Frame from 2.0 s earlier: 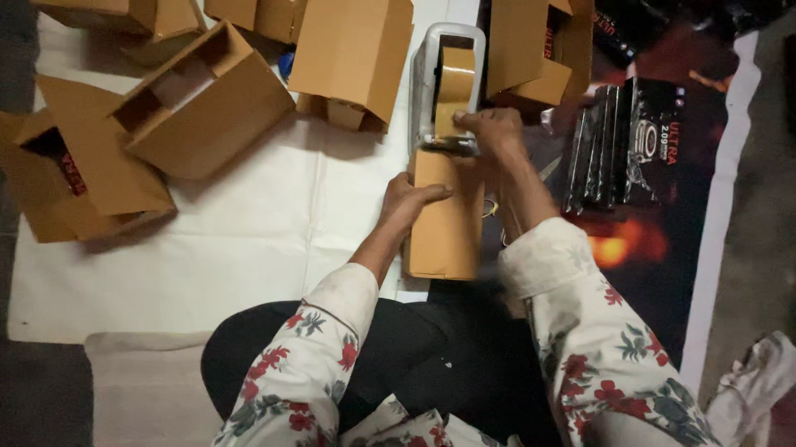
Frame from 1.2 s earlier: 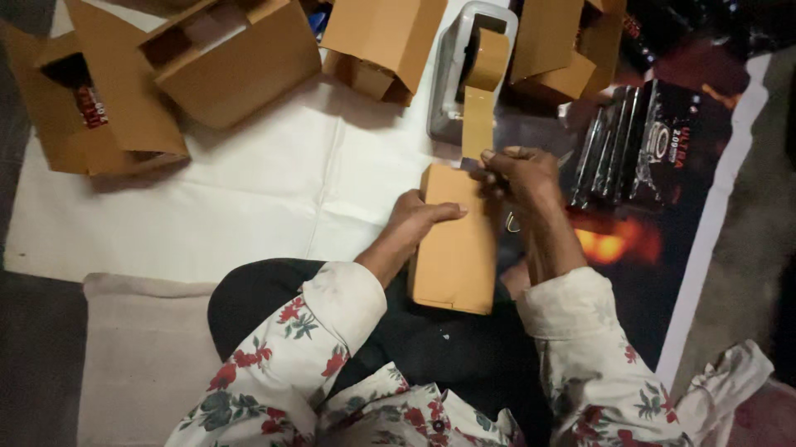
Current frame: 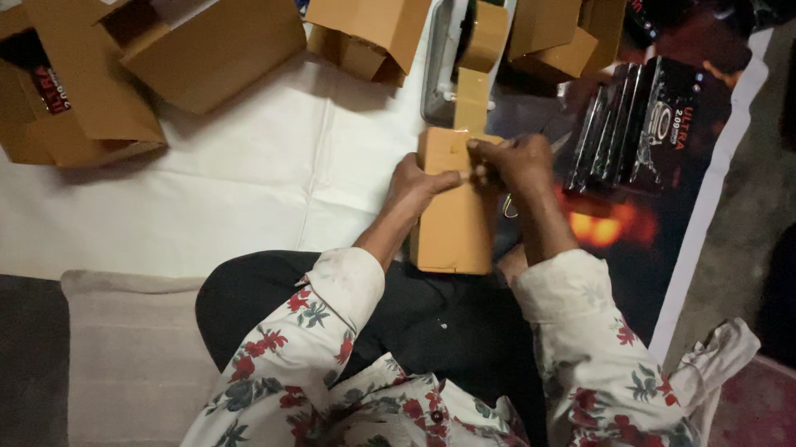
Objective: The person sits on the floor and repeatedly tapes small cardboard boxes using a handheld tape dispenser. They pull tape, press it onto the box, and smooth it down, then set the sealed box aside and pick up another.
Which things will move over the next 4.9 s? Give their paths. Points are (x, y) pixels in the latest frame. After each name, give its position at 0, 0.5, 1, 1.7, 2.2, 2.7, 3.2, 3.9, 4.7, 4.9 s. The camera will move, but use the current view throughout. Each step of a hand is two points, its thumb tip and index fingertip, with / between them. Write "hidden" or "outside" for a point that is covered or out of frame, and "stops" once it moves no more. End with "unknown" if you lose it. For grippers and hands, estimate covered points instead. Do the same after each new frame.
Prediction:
small closed cardboard box: (456, 202) (456, 201) (455, 198) (467, 201) (464, 197) (460, 200) (462, 197) (474, 184) (455, 217) (458, 232)
strip of brown packing tape: (470, 106) (472, 105) (477, 112) (493, 108) (488, 93) (490, 99) (491, 87) (494, 99) (470, 145) (474, 159)
left hand: (458, 178)/(443, 171) (460, 178)/(433, 158) (456, 182)/(439, 147) (408, 85)/(471, 126) (459, 189)/(455, 140) (471, 200)/(459, 154) (473, 195)/(456, 156) (478, 202)/(465, 156) (415, 102)/(477, 148) (413, 82)/(470, 135)
right hand: (475, 143)/(481, 157) (463, 149)/(464, 149) (467, 162)/(466, 141) (474, 175)/(490, 151) (471, 187)/(493, 158) (480, 175)/(484, 169) (474, 136)/(473, 163) (516, 160)/(465, 175) (489, 188)/(465, 193) (499, 210)/(480, 205)

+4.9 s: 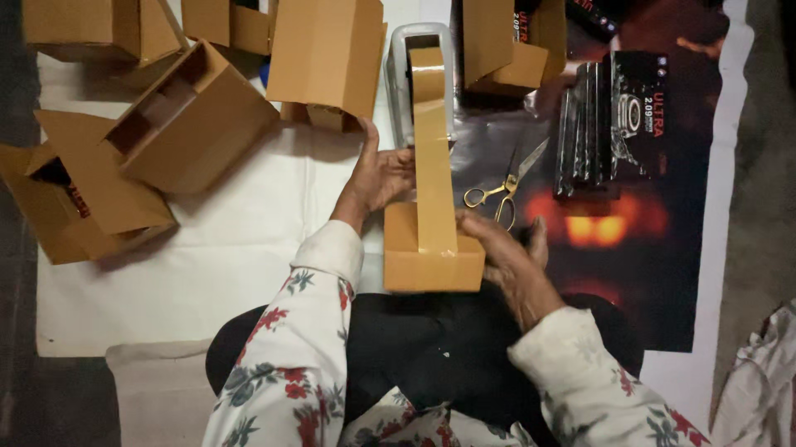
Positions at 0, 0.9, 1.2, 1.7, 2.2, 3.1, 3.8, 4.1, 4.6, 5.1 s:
strip of brown packing tape: (433, 176) (420, 185) (417, 182) (413, 185) stops
left hand: (358, 118)/(426, 154) (400, 184)/(397, 178) (396, 177)/(401, 186) (384, 175)/(392, 191) (378, 172)/(388, 196) (378, 170)/(393, 184) (384, 167)/(400, 178) (382, 168)/(399, 176) (390, 165)/(401, 175) (402, 165)/(401, 179)
right hand: (466, 220)/(448, 218) (443, 180)/(435, 161) (447, 181)/(432, 171) (440, 178)/(424, 168) (441, 176)/(425, 167) (448, 171)/(427, 165) (437, 175)/(423, 175) (437, 175)/(424, 178) (435, 178)/(421, 178) (433, 175)/(418, 177)

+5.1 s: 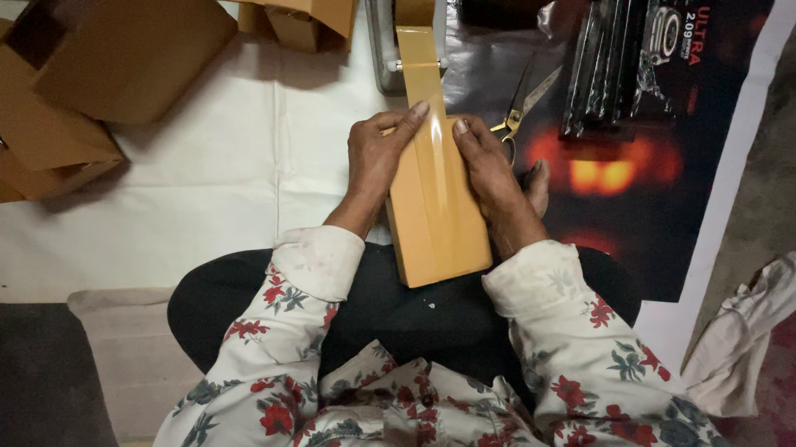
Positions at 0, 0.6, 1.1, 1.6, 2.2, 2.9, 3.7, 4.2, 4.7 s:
right hand: (458, 124)/(440, 126) (478, 117)/(462, 118) (476, 117)/(468, 118) (481, 119)/(449, 124) (481, 127)/(469, 113) (378, 228)/(425, 147) (426, 295)/(477, 195) (420, 202)/(487, 128) (427, 151)/(442, 133)

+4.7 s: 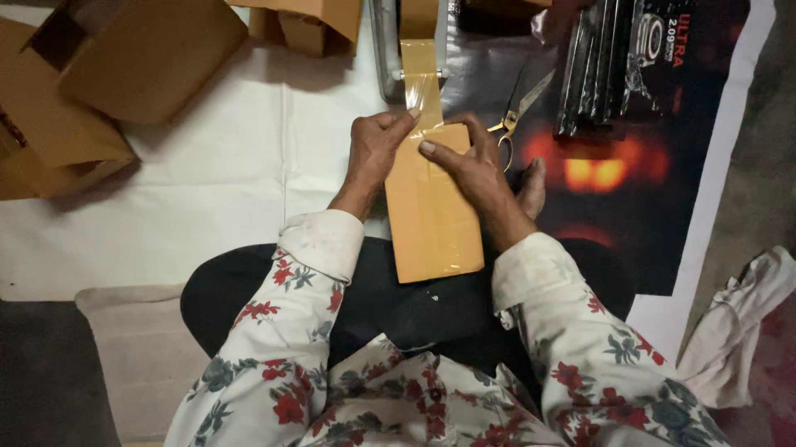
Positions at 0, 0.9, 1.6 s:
small closed cardboard box: (434, 204) (438, 211) (419, 169)
grey tape dispenser with brown tape roll: (410, 34) (410, 34) outside
strip of brown packing tape: (425, 122) (431, 106) (437, 46)
left hand: (414, 114)/(416, 132) (380, 85)/(412, 92) (375, 70)/(391, 81)
right hand: (425, 151)/(439, 134) (432, 147)/(440, 138) (427, 118)/(446, 100)

